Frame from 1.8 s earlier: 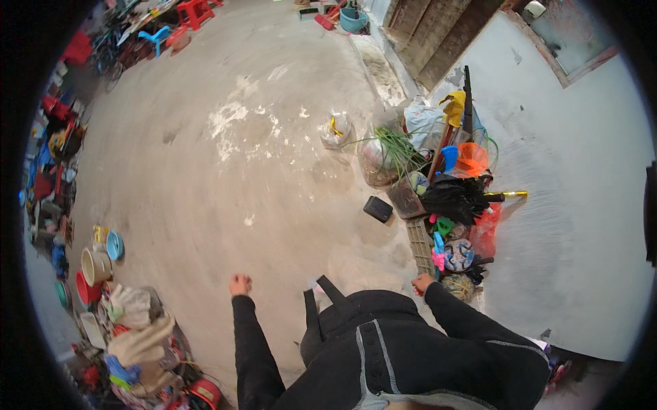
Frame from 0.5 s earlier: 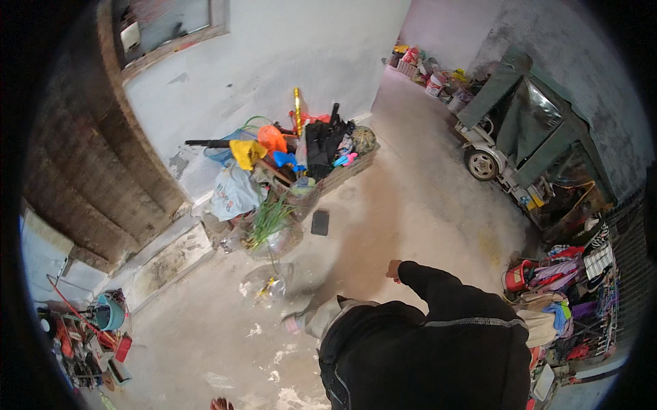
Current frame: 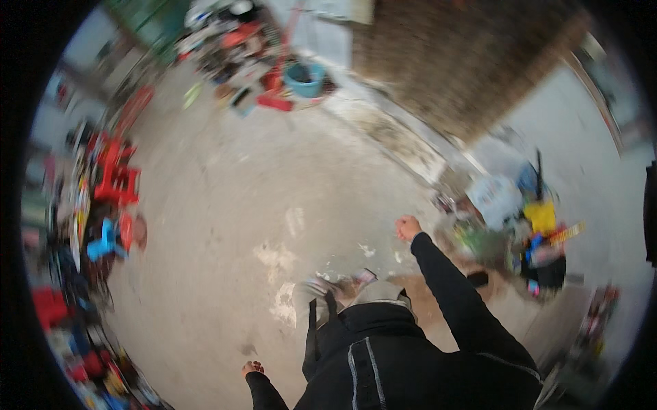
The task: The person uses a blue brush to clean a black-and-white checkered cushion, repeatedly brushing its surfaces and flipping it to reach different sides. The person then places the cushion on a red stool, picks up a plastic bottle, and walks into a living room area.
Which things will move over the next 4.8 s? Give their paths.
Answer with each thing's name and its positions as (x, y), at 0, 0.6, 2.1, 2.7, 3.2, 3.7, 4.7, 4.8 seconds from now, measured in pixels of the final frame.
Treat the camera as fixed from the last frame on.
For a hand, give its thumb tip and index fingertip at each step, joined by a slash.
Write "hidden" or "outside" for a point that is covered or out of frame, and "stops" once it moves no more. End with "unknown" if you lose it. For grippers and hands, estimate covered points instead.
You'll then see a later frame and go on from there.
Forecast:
left hand: (247, 360)/(248, 362) (209, 266)/(213, 267) (132, 168)/(133, 171) (130, 156)/(131, 159) (117, 107)/(119, 107) (117, 126)/(118, 128) (110, 93)/(111, 96) (110, 96)/(110, 99)
right hand: (395, 224)/(394, 227) (324, 217)/(330, 221) (189, 125)/(192, 122) (153, 103)/(157, 103) (162, 98)/(164, 99) (147, 77)/(149, 78) (134, 74)/(135, 75) (135, 72)/(137, 73)

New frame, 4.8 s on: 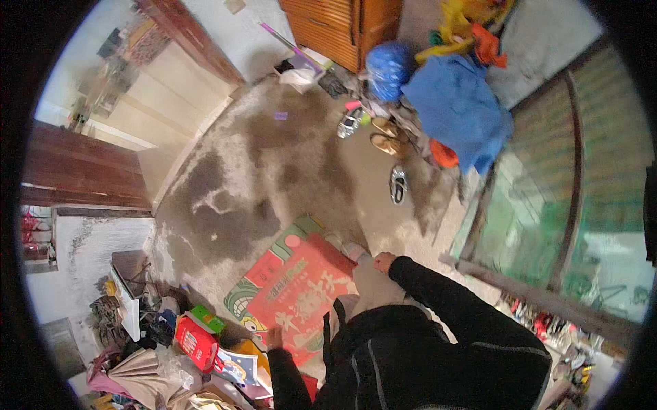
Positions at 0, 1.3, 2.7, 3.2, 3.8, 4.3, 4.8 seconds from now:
clear plastic door curtain panel: (131, 125) (86, 93) (106, 160) hidden hidden hidden hidden
clear plastic door curtain panel: (180, 84) (180, 84) (214, 47) hidden hidden hidden hidden
left hand: (276, 326)/(276, 327) (116, 118)/(111, 120) (97, 184)/(98, 188) (105, 138)/(106, 141) (111, 99)/(113, 100) (110, 100)/(112, 102) (121, 86)/(122, 87)
right hand: (370, 265)/(376, 266) (156, 115)/(159, 116) (190, 37)/(193, 34) (143, 68)/(144, 70) (163, 70)/(164, 70) (145, 54)/(144, 55) (147, 45)/(146, 46)

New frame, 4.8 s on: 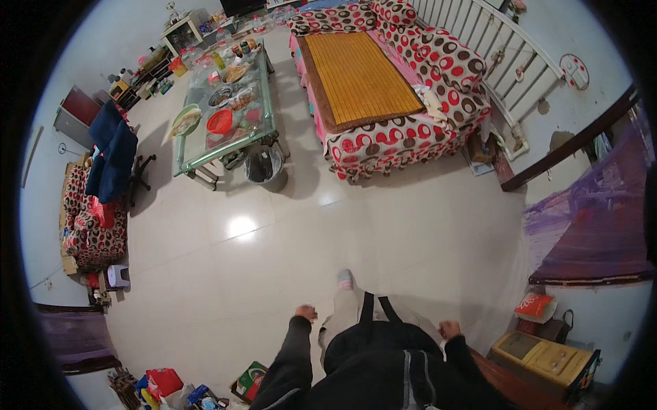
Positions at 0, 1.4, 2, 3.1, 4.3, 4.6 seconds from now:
translucent white plastic bag: (487, 125) (487, 125) (467, 111) (481, 105) (466, 130) (471, 126)
left hand: (312, 307)/(314, 311) (422, 77)/(419, 75) (460, 52)/(458, 51) stops
right hand: (439, 322)/(438, 327) (486, 197)/(484, 201) (476, 125)/(474, 120) (492, 106)/(493, 109) (465, 118)/(466, 119) (472, 124)/(471, 125)

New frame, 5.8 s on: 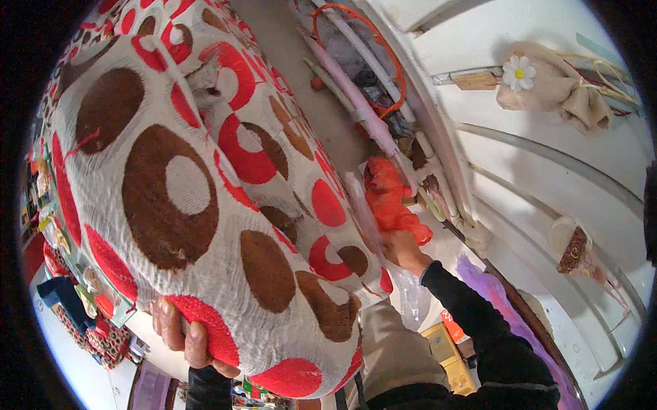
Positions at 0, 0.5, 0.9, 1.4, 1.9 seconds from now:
translucent white plastic bag: (390, 256) (397, 233) (402, 186) (392, 173) (392, 174)
red plastic bag: (392, 203) (386, 178) (413, 135) (407, 124) (408, 124)
left hand: (238, 358)/(189, 344) (231, 366)/(199, 327) (253, 367)/(219, 336) (238, 376)/(199, 340) (241, 365)/(214, 340)
right hand: (381, 247)/(381, 243) (395, 224)/(398, 219) (418, 161)/(421, 160) (412, 142)/(415, 138) (409, 144)/(417, 134)

